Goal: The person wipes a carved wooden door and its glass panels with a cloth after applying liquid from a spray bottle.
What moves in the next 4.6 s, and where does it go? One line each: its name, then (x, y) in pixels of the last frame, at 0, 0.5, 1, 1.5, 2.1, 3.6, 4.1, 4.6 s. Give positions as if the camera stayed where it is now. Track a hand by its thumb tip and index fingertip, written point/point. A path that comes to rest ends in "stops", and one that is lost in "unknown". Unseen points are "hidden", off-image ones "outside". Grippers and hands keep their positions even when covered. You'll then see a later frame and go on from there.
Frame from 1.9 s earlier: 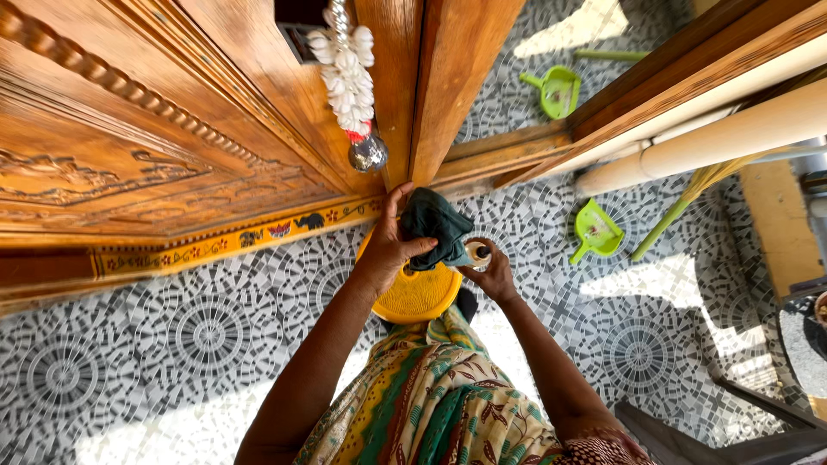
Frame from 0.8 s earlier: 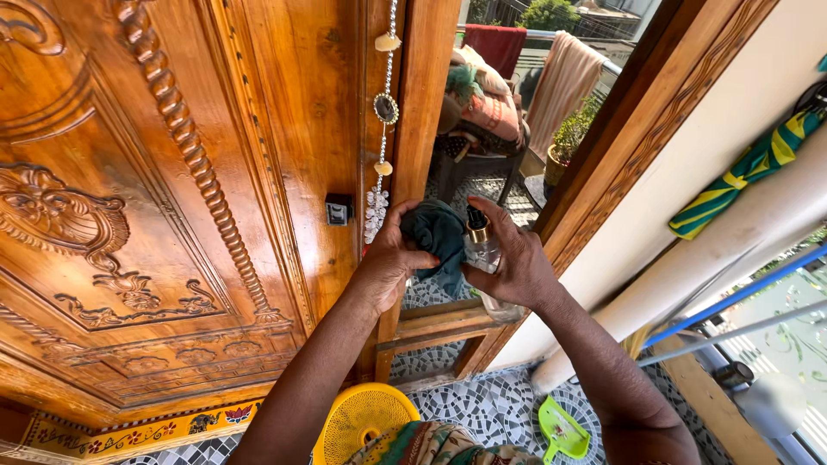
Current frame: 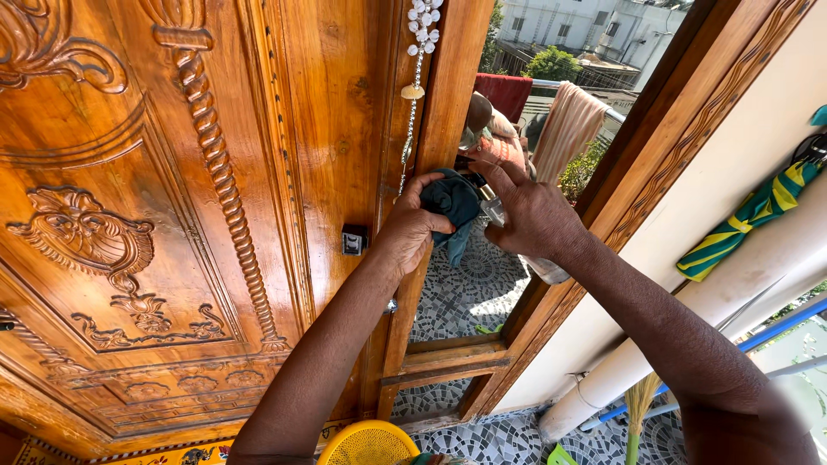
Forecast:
dark teal cloth: (452, 207) (445, 202) (442, 193) (438, 185) (436, 185) (476, 275) (463, 261) (456, 235)
clear spray bottle: (522, 239) (516, 233) (512, 228) (503, 221) (499, 229) (425, 464) outside (433, 395)
left hand: (452, 229)/(446, 176) (445, 221)/(436, 171) (444, 210)/(434, 164) (442, 201)/(431, 157) (439, 204)/(430, 159) (449, 306)/(447, 285) (443, 303)/(439, 250) (442, 261)/(449, 207)
right hand: (495, 234)/(479, 159) (493, 234)/(472, 165) (491, 233)/(464, 160) (484, 222)/(465, 148) (484, 231)/(460, 163) outside/(420, 449) outside/(422, 450) (497, 287)/(469, 255)

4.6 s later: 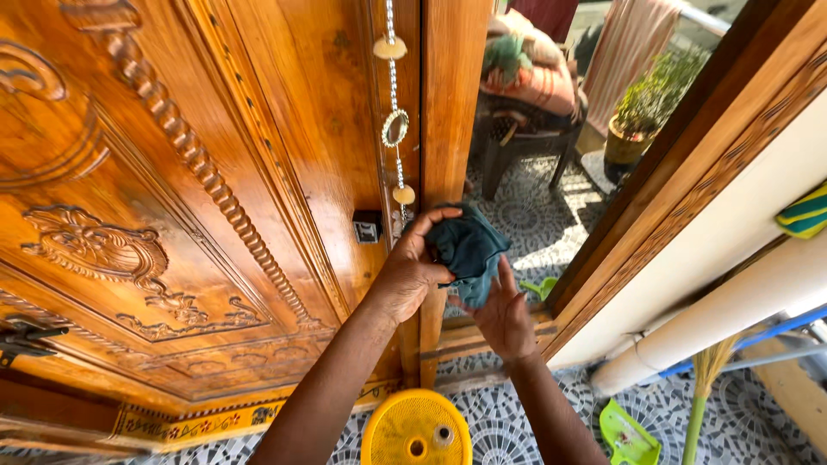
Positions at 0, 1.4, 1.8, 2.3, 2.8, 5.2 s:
dark teal cloth: (468, 248) outside outside outside outside outside
left hand: (452, 279)/(459, 214) (383, 15)/(351, 5) (374, 20)/(344, 4) (360, 17)/(334, 2) (374, 35)/(336, 9) (397, 32)/(334, 8)
right hand: (521, 296)/(490, 257) outside outside outside outside outside

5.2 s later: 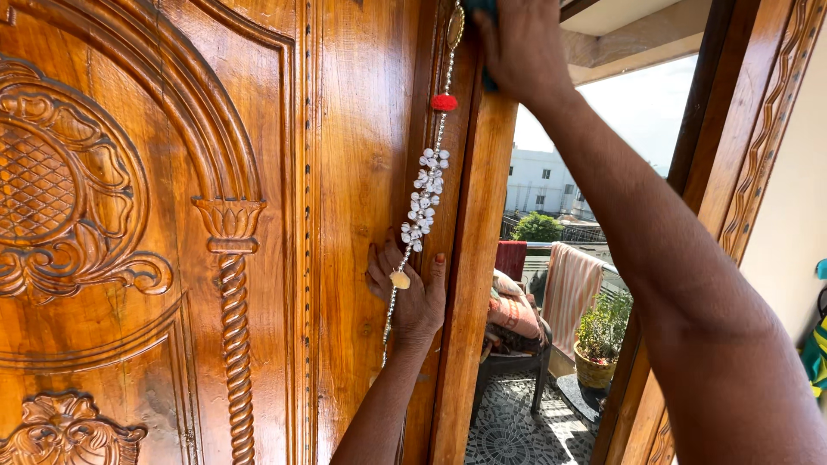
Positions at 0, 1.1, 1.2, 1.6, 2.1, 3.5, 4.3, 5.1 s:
dark teal cloth: (482, 19) (444, 144) (437, 116) (445, 192) (471, 226) (465, 267) (444, 356) (438, 339)
left hand: (442, 256)/(391, 237) (404, 270)/(377, 239) (402, 272)/(377, 242) (402, 279)/(379, 247) (402, 274)/(384, 243) (387, 270)/(390, 245) (444, 259)/(411, 209) (439, 269)/(412, 214)
right hand: (489, 19)/outside (461, 171)/(433, 141) (456, 147)/(434, 116) (463, 223)/(439, 206) (491, 245)/(468, 224) (476, 290)/(456, 273) (449, 383)/(431, 361) (449, 374)/(426, 353)

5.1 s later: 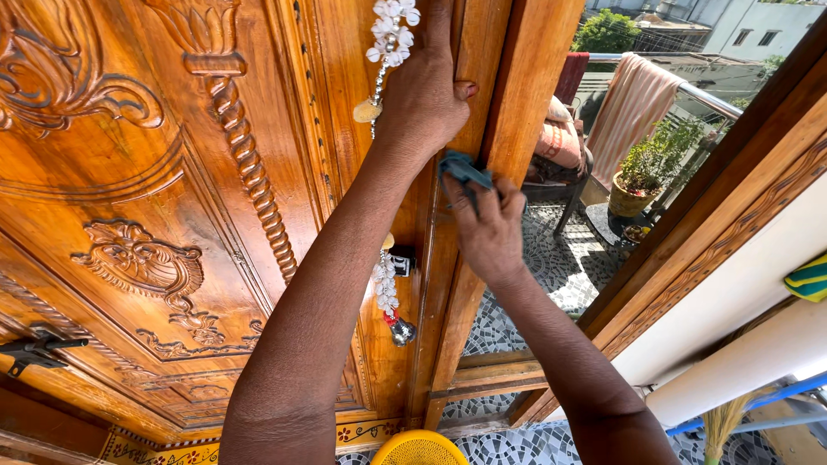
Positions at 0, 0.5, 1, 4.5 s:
dark teal cloth: (464, 173) (482, 174) (473, 212) (438, 288)
left hand: (471, 83)/outside (465, 81)/(434, 4) (527, 101)/(440, 41) unknown
right hand: (472, 210)/(449, 187) (484, 215)/(465, 194) (476, 233)/(457, 220) (455, 295)/(448, 287)

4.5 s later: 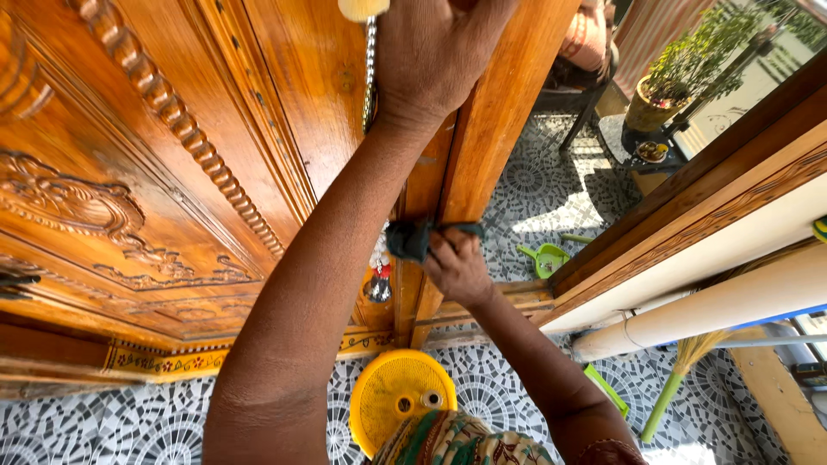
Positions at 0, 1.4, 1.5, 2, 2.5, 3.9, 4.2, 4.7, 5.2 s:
dark teal cloth: (416, 239) outside (508, 48) outside outside hidden hidden hidden hidden
right hand: (436, 247)/(428, 240) (544, 53)/outside (541, 72)/(519, 36) outside outside unknown

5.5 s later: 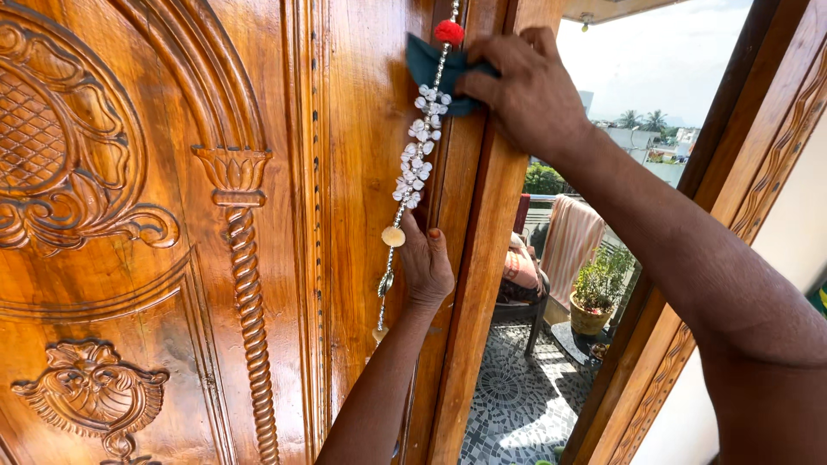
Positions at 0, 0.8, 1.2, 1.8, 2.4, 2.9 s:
dark teal cloth: (446, 75) (436, 252) (433, 304) (434, 318) (441, 338) (432, 403)
beaded garland with white flowers: (411, 174) (356, 200) (376, 222) (412, 277) stops
left hand: (433, 231)/(405, 190) (339, 213)/(379, 191) (360, 217)/(398, 198) (472, 258)/(424, 206) (492, 260)/(423, 205) (486, 253)/(452, 238)
right hand: (475, 97)/(465, 92) (455, 259)/(452, 250) (449, 317)/(443, 306) (454, 326)/(445, 314) (423, 367)/(421, 359) (451, 425)/(441, 409)

